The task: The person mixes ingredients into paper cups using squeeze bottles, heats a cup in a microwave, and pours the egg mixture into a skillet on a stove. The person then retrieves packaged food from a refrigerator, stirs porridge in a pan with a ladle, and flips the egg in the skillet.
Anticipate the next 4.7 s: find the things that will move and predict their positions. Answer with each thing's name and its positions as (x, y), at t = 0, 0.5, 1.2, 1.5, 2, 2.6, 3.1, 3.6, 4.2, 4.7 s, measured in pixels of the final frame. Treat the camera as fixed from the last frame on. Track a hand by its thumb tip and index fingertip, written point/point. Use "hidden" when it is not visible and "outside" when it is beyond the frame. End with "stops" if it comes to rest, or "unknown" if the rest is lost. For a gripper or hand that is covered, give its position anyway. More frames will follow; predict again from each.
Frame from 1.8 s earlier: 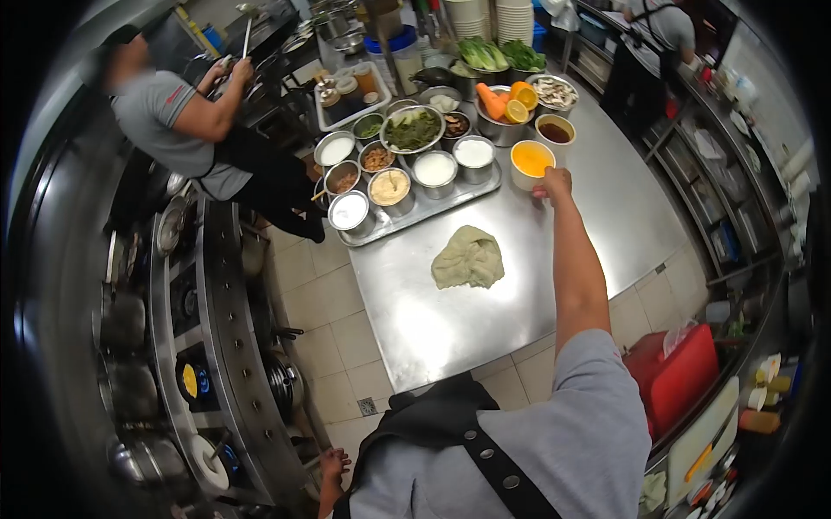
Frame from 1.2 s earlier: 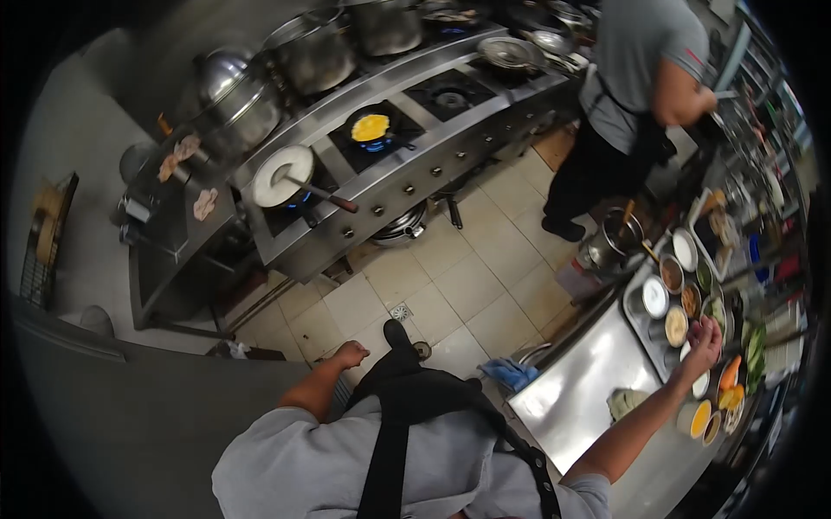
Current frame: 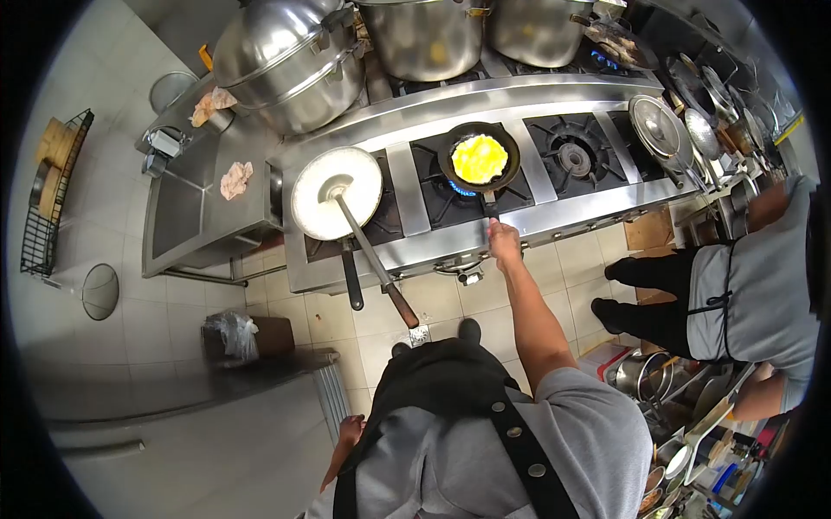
small black skillet: (479, 157) (476, 155) (478, 169) (471, 169) (455, 178) hidden hidden hidden hidden hidden
yellow omelette: (479, 158) (473, 159) (470, 172) (464, 173) (451, 179) hidden hidden hidden hidden hidden
left hand: (363, 415)/(366, 423) (342, 391)/(346, 392) (343, 401)/(348, 400) (352, 405)/(354, 406) (392, 425)/(393, 429) (388, 453)/(394, 456) (406, 496)/(414, 494) (411, 486)/(420, 484) (371, 500)/(385, 495) (399, 505)/(407, 501)
right hand: (491, 218)/(489, 232) (491, 223)/(491, 235) (491, 229)/(491, 241) (486, 227)/(485, 238) (492, 212)/(499, 197) (307, 439)/(308, 435) (320, 448)/(330, 440) (171, 426)/(170, 411) outside outside

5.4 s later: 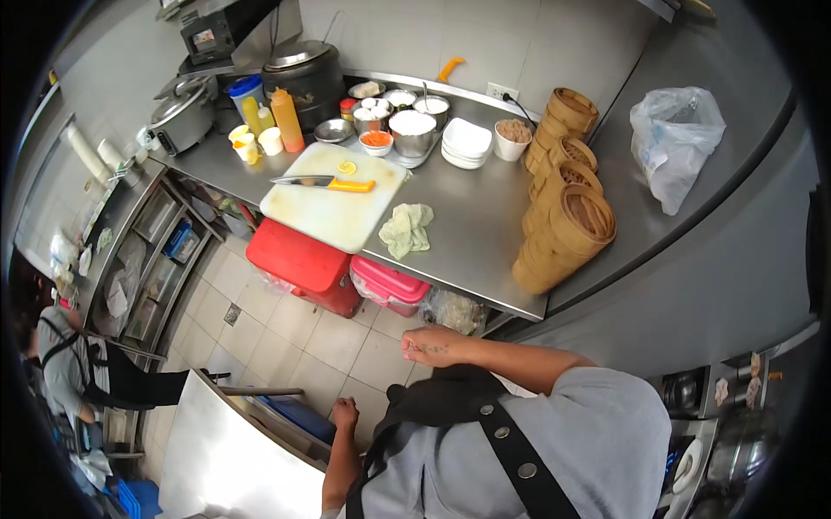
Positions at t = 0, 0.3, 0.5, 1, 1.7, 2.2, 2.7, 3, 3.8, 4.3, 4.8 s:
shallow steel bowl: (334, 130) (334, 130) (334, 130) (334, 130) (334, 130) (334, 130) (332, 128) (336, 130) (289, 139) (243, 188) (273, 180)
shallow steel bowl: hidden hidden hidden hidden hidden hidden hidden hidden (320, 114) (327, 127) (378, 126)
left hand: (350, 397)/(353, 406) (350, 403)/(349, 409) (337, 402)/(335, 408) (309, 317)/(310, 323) (307, 321)/(304, 329) (313, 279)/(305, 286) (335, 138)/(336, 136) (336, 137)/(337, 138) (277, 145)/(274, 142) (232, 204)/(233, 195) (252, 195)/(255, 186)
right hand: (410, 357)/(410, 348) (395, 279)/(397, 272) (402, 218)/(406, 213) (420, 156)/(421, 156) (403, 187)/(408, 184) (395, 240)/(396, 240) (419, 330)/(423, 332) (427, 314)/(430, 314) (325, 135)/(323, 132) (325, 134)/(329, 135) (363, 120)/(370, 123)

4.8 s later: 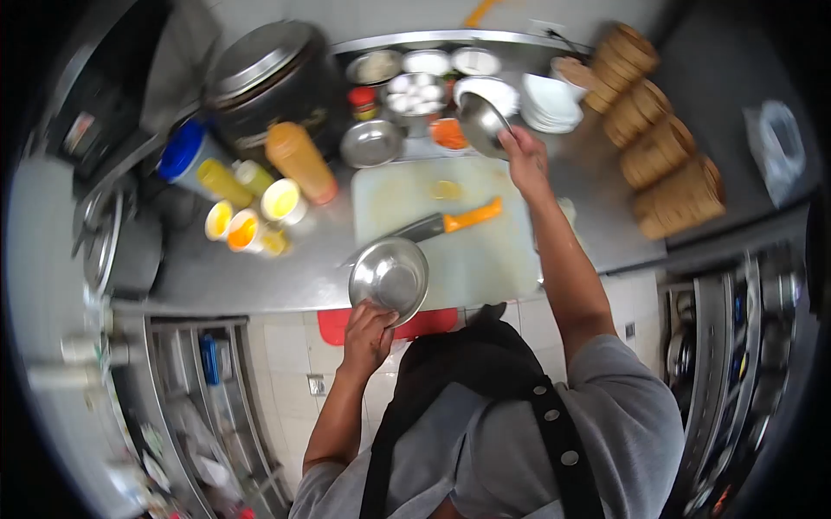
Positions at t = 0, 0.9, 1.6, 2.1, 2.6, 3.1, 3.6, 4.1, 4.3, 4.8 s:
shallow steel bowl: (388, 280) (545, 160) hidden hidden hidden hidden hidden hidden hidden hidden
shallow steel bowl: (484, 125) (588, 191) hidden hidden hidden hidden hidden hidden hidden hidden
long steel ladle: hidden hidden hidden hidden hidden (711, 475) (720, 476) (749, 414) (747, 390) (741, 388)
left hand: (389, 326)/(395, 316) (558, 189)/(560, 177) (693, 326)/(695, 323) (732, 351)/(730, 350) (754, 382)/(752, 382) (738, 388)/(737, 387) (736, 388)/(736, 388) (735, 381)/(734, 377) stops
right hand: (502, 133)/(501, 132) (650, 358)/(654, 350) (693, 406)/(696, 408) (689, 407)/(683, 415) (727, 446)/(726, 450) (703, 489)/(702, 493) (712, 487)/(711, 488) (739, 433)/(740, 431) (741, 410)/(741, 408) (737, 404)/(736, 403)

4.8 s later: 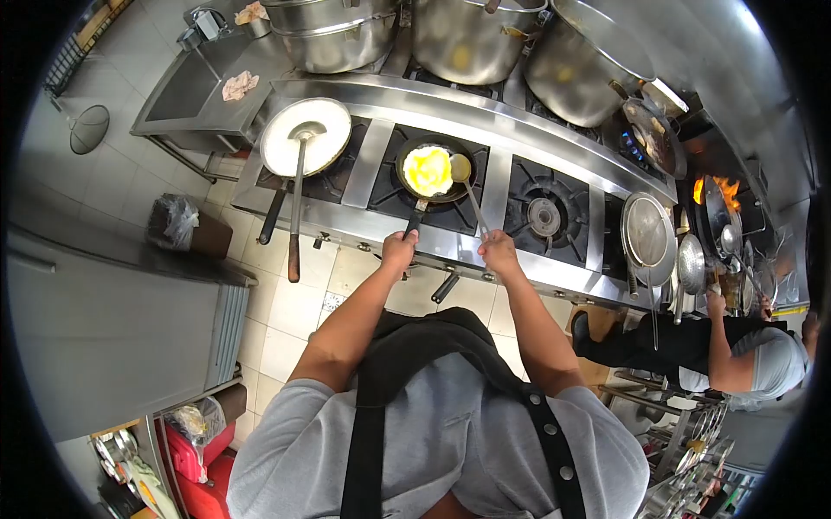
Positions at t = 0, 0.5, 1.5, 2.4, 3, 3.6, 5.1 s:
small black skillet: (434, 169) (437, 170) (446, 163) (438, 180) (441, 172) (463, 181) (447, 170)
yellow omelette: (427, 170) (422, 175) (446, 169) (444, 187) (425, 186) (444, 177) (432, 169)
long steel ladle: (471, 196) (453, 193) (475, 196) (488, 202) (454, 196) (478, 200) (466, 214)
right hand: (486, 241)/(484, 239) (486, 245)/(482, 245) (484, 247)/(481, 246) (515, 253)/(515, 250) (488, 250)/(486, 251) (494, 249)/(491, 250) (498, 266)/(491, 269)

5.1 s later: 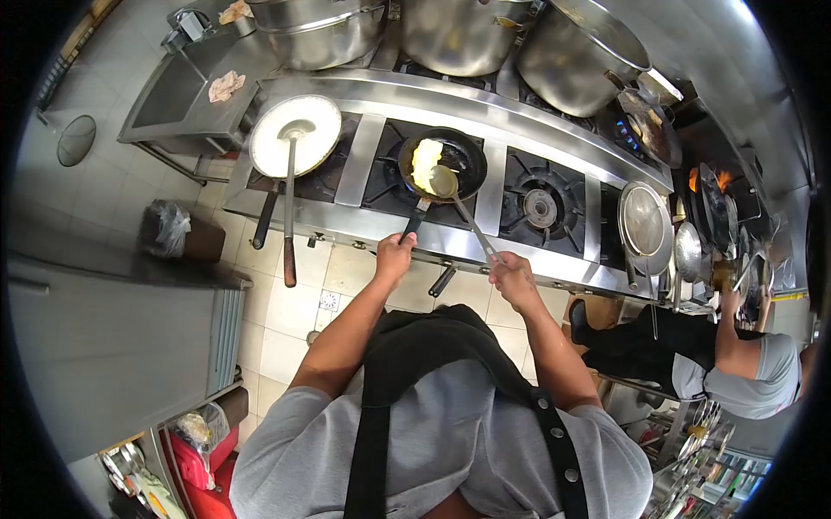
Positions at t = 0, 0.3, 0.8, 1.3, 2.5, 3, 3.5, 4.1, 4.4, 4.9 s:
small black skillet: (441, 165) (421, 165) (422, 164) (422, 164) (428, 163) stops
yellow omelette: (426, 165) (409, 165) (414, 165) (408, 165) (416, 163) stops
long steel ladle: (464, 210) (446, 187) (446, 164) (448, 192) (534, 188) (627, 245) hidden hidden hidden hidden
gray refrigerator door: (117, 350) (117, 350) (117, 350) (117, 350) (117, 350) (117, 350) (117, 350) (66, 384) (65, 382) (137, 502)
left hand: (412, 234)/(414, 244) (402, 233)/(403, 245) (408, 236)/(410, 243) (409, 244)/(407, 251) (423, 252)/(428, 247) (382, 315)/(370, 313) (312, 403)/(319, 411) (220, 411)/(221, 404) (249, 423)/(252, 420) (255, 398)/(253, 404)
right hand: (498, 263)/(491, 266) (474, 239)/(470, 244) (484, 239)/(484, 227) (477, 237)/(470, 238) (537, 254)/(533, 251) (616, 247)/(615, 252) (347, 279)/(348, 267) (49, 269)/(63, 268) (64, 257)/(73, 270) (139, 299)/(141, 292)

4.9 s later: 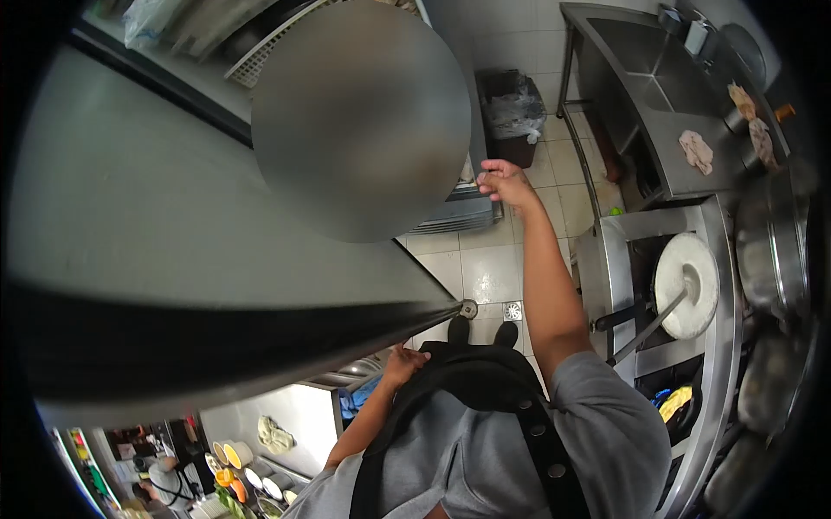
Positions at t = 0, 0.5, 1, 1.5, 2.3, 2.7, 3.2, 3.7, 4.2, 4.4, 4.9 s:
gray refrigerator door: (195, 253) (200, 297) (227, 282) stops
plastic-wrapped food packet: hidden hidden (366, 178) (367, 179) (364, 176) (372, 194) (361, 234) (368, 241) (367, 208) (367, 223) (367, 274)
plastic-wrapped food packet: hidden hidden hidden hidden hidden hidden hidden (357, 177) (345, 176) (346, 200) (359, 298)
left hand: (428, 354)/(413, 340) (379, 363)/(375, 367) (336, 355)/(361, 360) (369, 277)/(379, 278) (370, 179)/(358, 168) (368, 198)/(368, 193) (363, 246)/(359, 240) (370, 251)/(366, 247) (372, 203)/(373, 199) (352, 221)/(364, 213) (350, 296)/(364, 284)
right hand: (481, 175)/(484, 166) (426, 214)/(429, 211) (371, 195)/(377, 195) (375, 179)/(378, 182) (379, 176)/(375, 182) (382, 196)/(382, 200) (356, 180)/(364, 181) (357, 173)/(367, 178) (349, 182)/(355, 183) (358, 206)/(360, 206) (363, 282)/(379, 255)

